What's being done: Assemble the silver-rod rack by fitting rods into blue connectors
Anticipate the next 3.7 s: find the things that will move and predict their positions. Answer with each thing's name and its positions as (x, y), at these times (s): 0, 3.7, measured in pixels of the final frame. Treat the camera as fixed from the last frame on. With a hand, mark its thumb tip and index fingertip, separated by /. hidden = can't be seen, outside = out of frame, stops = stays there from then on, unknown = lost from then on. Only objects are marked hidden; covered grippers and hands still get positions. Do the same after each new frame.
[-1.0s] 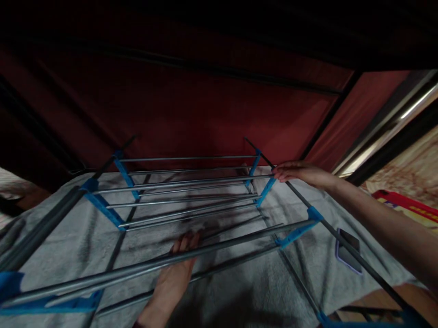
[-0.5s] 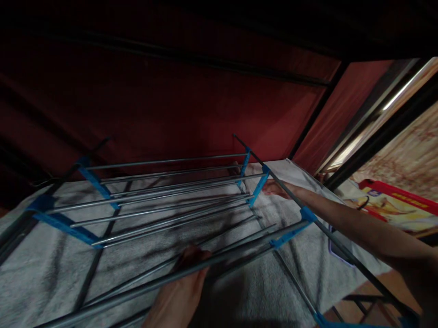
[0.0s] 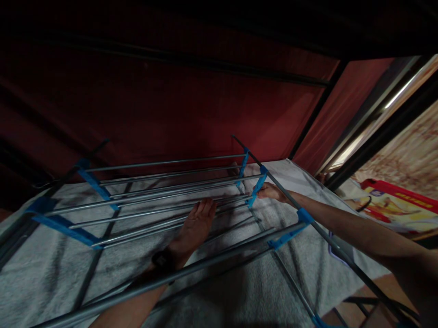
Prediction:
silver-rod rack with blue connectors: (186, 210) (185, 220)
left hand: (202, 218)/(214, 207) (248, 194)/(250, 193)
right hand: (257, 198)/(258, 197) (244, 192)/(249, 195)

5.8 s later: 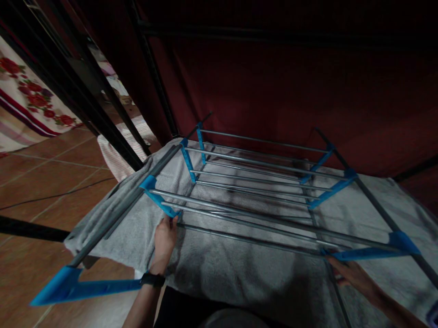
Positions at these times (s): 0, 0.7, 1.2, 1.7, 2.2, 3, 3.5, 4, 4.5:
left hand: (176, 218)/(177, 222) (177, 228)/(175, 220) (193, 229)/(199, 221) (191, 226)/(199, 219) (193, 228)/(203, 220) (193, 227)/(202, 221) (185, 229)/(190, 222) (175, 225)/(177, 221) (179, 223)/(181, 222)
right hand: (328, 259)/(329, 259) (344, 276)/(339, 268) (336, 271)/(333, 269) (327, 263)/(327, 266) (346, 274)/(333, 266) (266, 302)/(256, 297) (227, 234)/(222, 230) (227, 235)/(222, 231) (230, 236)/(225, 233)

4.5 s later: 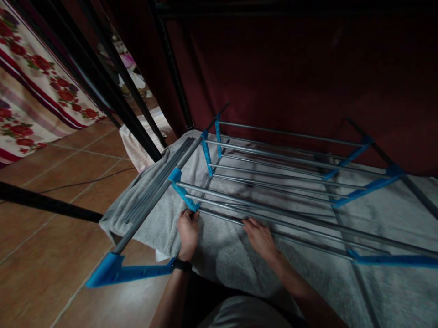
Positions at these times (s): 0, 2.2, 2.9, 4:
silver metal rod: (268, 231) (258, 224) (265, 221) (259, 224)
left hand: (196, 212)/(198, 211) (227, 227)/(229, 212) (233, 219)/(238, 216) (232, 221)/(235, 217)
right hand: (246, 228)/(240, 224) (280, 232)/(279, 230) (359, 272)/(358, 262) (351, 263)/(347, 259)

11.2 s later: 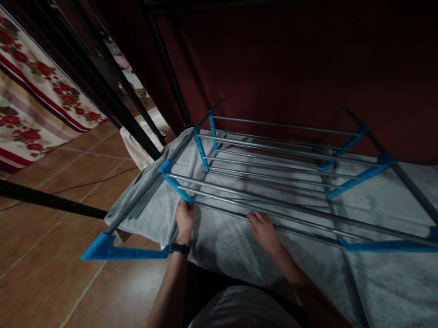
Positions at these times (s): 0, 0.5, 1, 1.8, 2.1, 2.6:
right hand: (251, 222)/(245, 220) (253, 223)/(246, 220) (253, 223)/(247, 220) (272, 230)/(266, 220) (262, 224)/(256, 222) (263, 224)/(257, 220)

